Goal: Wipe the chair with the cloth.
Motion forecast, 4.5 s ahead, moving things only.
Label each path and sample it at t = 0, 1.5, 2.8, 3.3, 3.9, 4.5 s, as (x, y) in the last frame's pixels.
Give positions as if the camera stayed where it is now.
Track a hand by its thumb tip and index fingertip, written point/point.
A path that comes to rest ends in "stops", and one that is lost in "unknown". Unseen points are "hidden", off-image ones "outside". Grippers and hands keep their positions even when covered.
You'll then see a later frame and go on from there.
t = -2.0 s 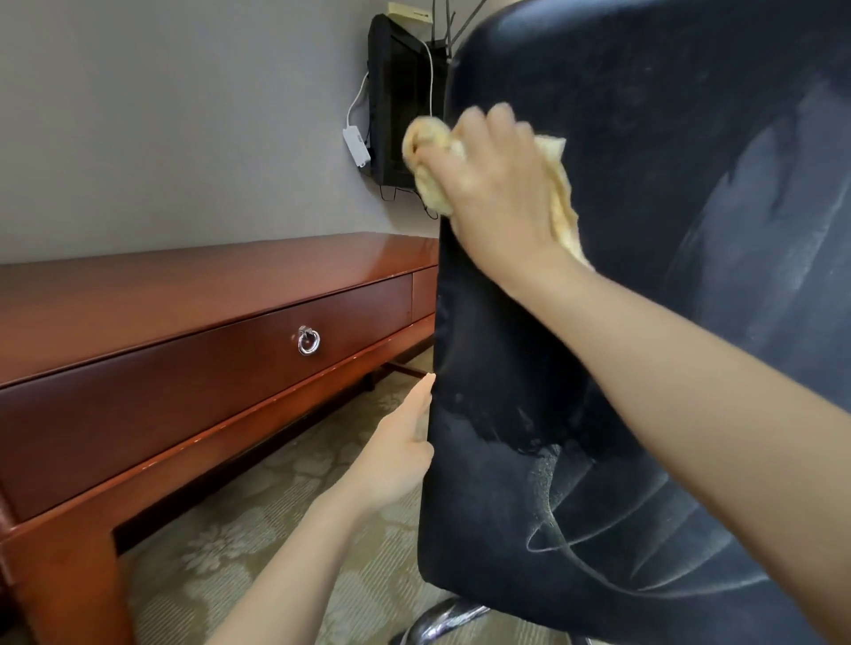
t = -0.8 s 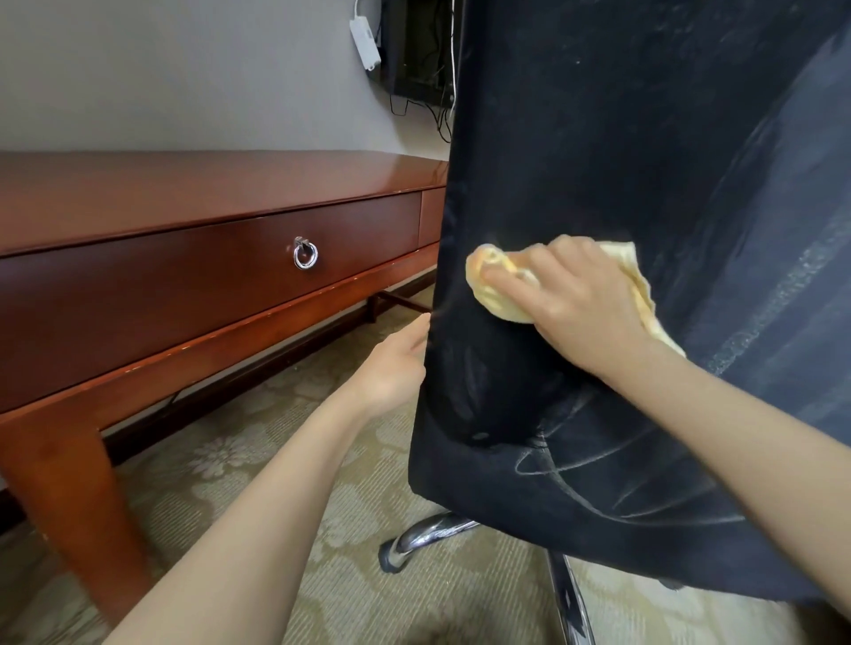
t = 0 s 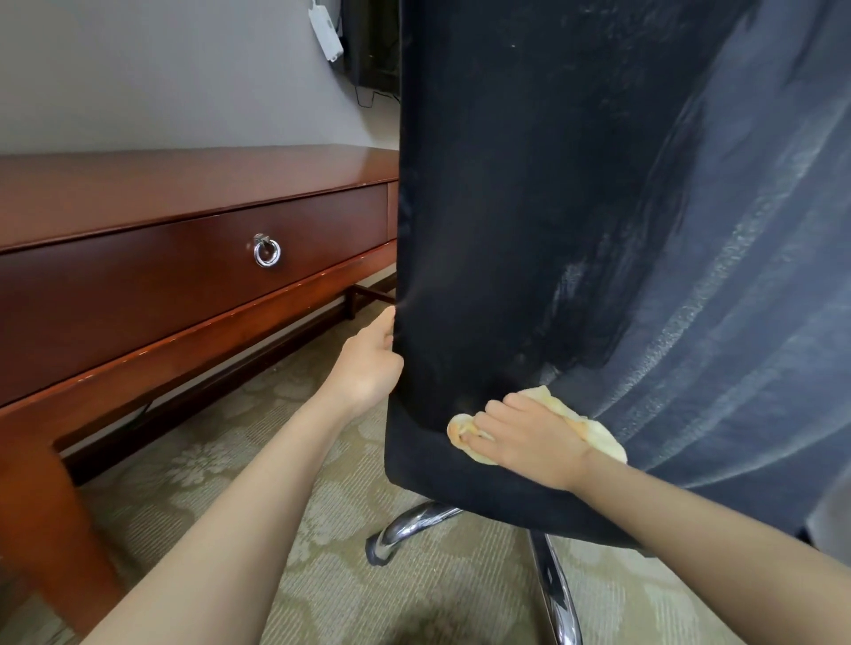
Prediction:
yellow cloth: (532, 426) (645, 344) (765, 191) outside (688, 250) outside
black swivel office chair: (612, 226) (686, 176) (688, 196) (693, 195) (697, 206) (689, 209)
left hand: (388, 359)/(400, 297) (498, 274)/(515, 145) (544, 251)/(527, 51) (539, 214)/outside (534, 190)/outside (589, 208)/outside
right hand: (521, 436)/(495, 434) (640, 333)/(619, 333) (736, 196)/(709, 171) outside (669, 229)/(618, 246) outside

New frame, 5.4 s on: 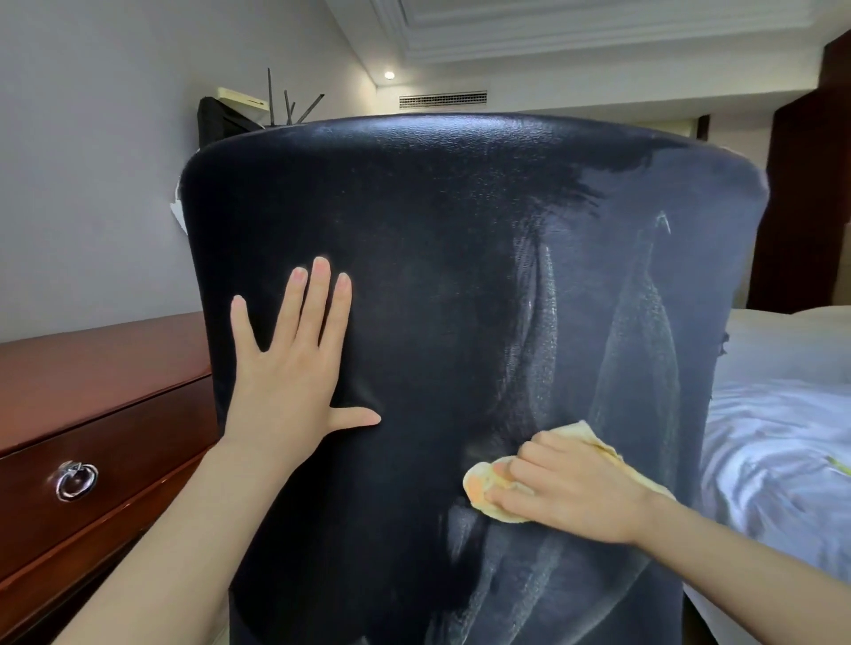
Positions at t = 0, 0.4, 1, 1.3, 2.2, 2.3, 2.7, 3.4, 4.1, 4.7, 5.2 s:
yellow cloth: (548, 476) (581, 247) (505, 307) (524, 438) (535, 221) (511, 256) (484, 514) (442, 434) (485, 626) (482, 421) (448, 583)
black swivel office chair: (472, 399) (466, 404) (478, 397) (463, 395) (464, 391) (463, 388) (467, 381) (446, 371) (445, 389) stops
left hand: (382, 415)/(336, 275) (391, 389)/(314, 280) (410, 360)/(368, 276) (414, 368)/(364, 276) (401, 359)/(356, 279) (387, 355)/(347, 278) (372, 368)/(340, 291) (338, 401)/(346, 322) (362, 471)/(355, 398) (341, 470)/(358, 395) (323, 490)/(351, 403)
right hand: (532, 457)/(503, 477) (573, 224)/(541, 224) (495, 282)/(461, 284) (501, 429)/(478, 442) (512, 220)/(497, 193) (486, 259)/(467, 240) (456, 535)/(435, 541) (408, 421)/(404, 442) outside (470, 394)/(438, 397) (422, 586)/(412, 588)

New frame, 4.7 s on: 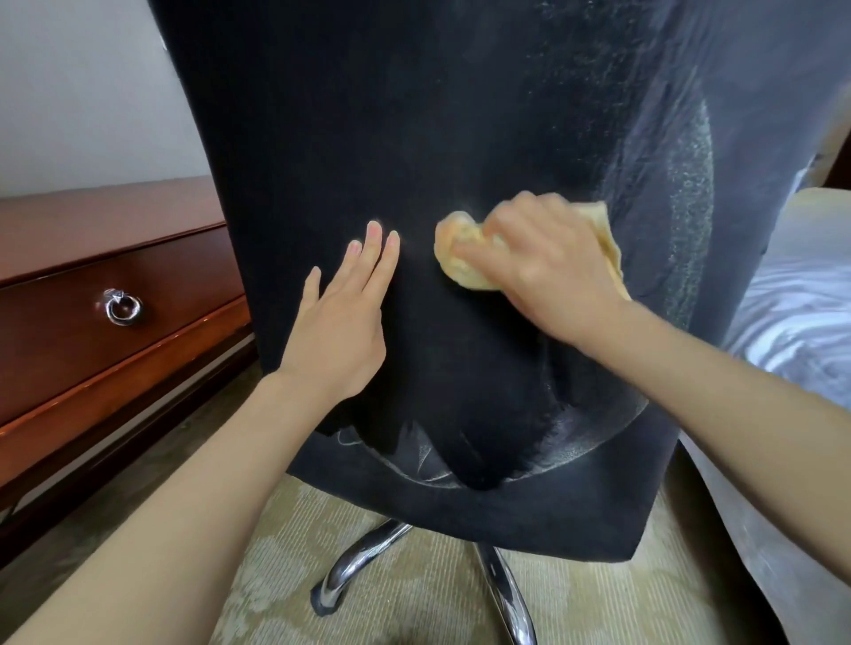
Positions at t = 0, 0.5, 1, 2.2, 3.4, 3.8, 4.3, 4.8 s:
yellow cloth: (521, 249) (472, 408) (560, 381) (615, 419) (660, 292) (674, 381) (819, 40) outside
black swivel office chair: (492, 213) (488, 218) (482, 217) (484, 215) (480, 212) (476, 213) (475, 192) (498, 161)
left hand: (370, 300)/(385, 222) (353, 320)/(378, 232) (398, 318)/(396, 232) (488, 288)/(460, 196) (511, 219)/(490, 120) (581, 224)/(558, 115) (592, 229)/(561, 146) outside
right hand: (512, 216)/(474, 224) (448, 408)/(439, 411) (543, 368)/(530, 381) (589, 405)/(575, 418) (645, 288)/(617, 283) (673, 354)/(652, 363) (848, 12)/outside outside

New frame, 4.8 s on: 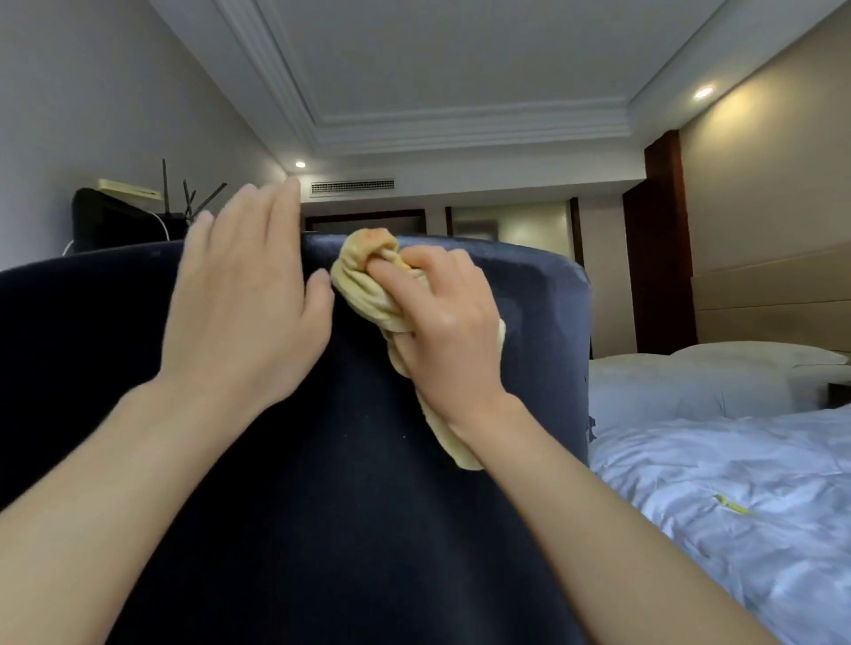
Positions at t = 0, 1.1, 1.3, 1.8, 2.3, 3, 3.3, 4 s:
yellow cloth: (392, 306) (436, 461) (450, 460) (538, 320) (398, 222) (482, 348) (506, 452) (509, 381)
black swivel office chair: (312, 485) (296, 506) (296, 518) (283, 508) (279, 501) (266, 536) (262, 524) (288, 502)
left hand: (317, 273)/(290, 205) (355, 401)/(349, 206) (347, 398)/(352, 210) (346, 407)/(344, 208) (288, 414)/(263, 224) (330, 413)/(289, 220) (480, 420)/(488, 238) (438, 434)/(491, 248)
right hand: (403, 281)/(386, 256) (390, 458)/(367, 443) (420, 453)/(398, 450) (545, 338)/(540, 311) (395, 237)/(378, 217) (485, 350)/(462, 342) (500, 457)/(483, 440) (524, 376)/(508, 362)

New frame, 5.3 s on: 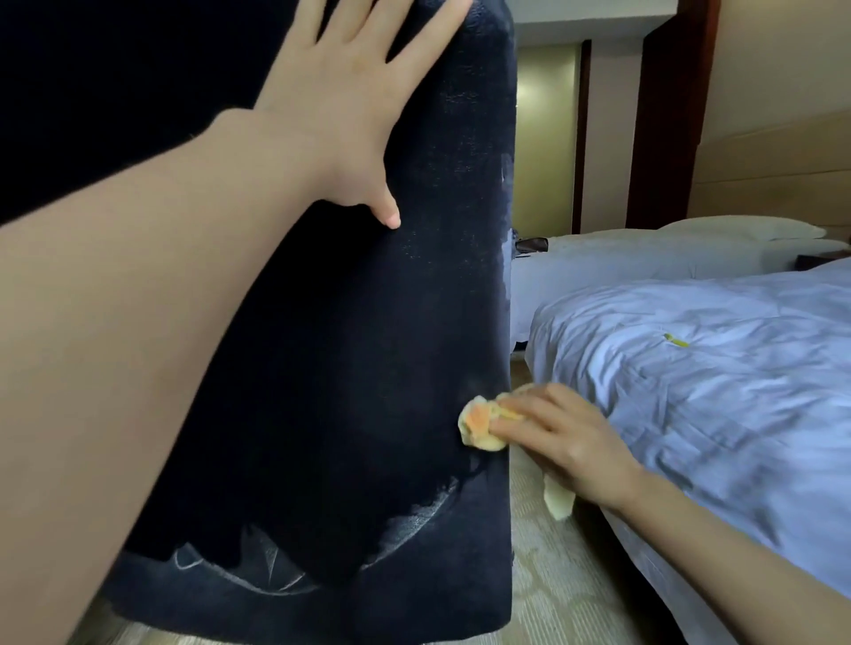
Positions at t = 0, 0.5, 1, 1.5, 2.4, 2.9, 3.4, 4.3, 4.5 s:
yellow cloth: (505, 428) (478, 460) (448, 495) (436, 482) (453, 595) (437, 486) (447, 532) (466, 489) (375, 535)
black swivel office chair: (293, 293) (282, 300) (269, 308) (263, 295) (279, 354) (288, 357) (291, 359) (355, 382) (353, 384)

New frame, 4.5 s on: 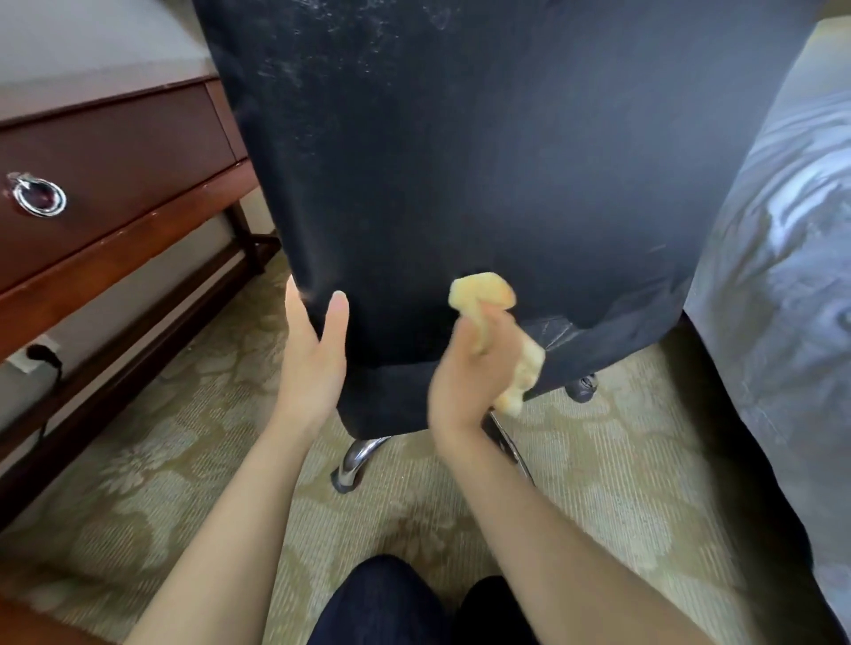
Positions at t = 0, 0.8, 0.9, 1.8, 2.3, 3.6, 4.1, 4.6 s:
yellow cloth: (495, 319) (549, 307) (617, 310) (471, 295) (407, 391) (463, 357) (443, 361) (523, 396)
black swivel office chair: (492, 146) (488, 168) (485, 165) (496, 158) (503, 144) (502, 159) (490, 182) (487, 182)
left hand: (337, 290)/(310, 263) (345, 291)/(330, 273) (344, 292)/(327, 273) (354, 293)/(341, 284) (351, 293)/(335, 293) (346, 293)/(334, 292) (381, 396)/(393, 309) (372, 412)/(387, 317)
right hand: (465, 323)/(452, 326) (561, 316)/(563, 313) (614, 308)/(622, 299) (470, 317)/(466, 320) (414, 396)/(404, 400) (476, 351)/(461, 348) (446, 372)/(443, 347) (538, 390)/(540, 377)

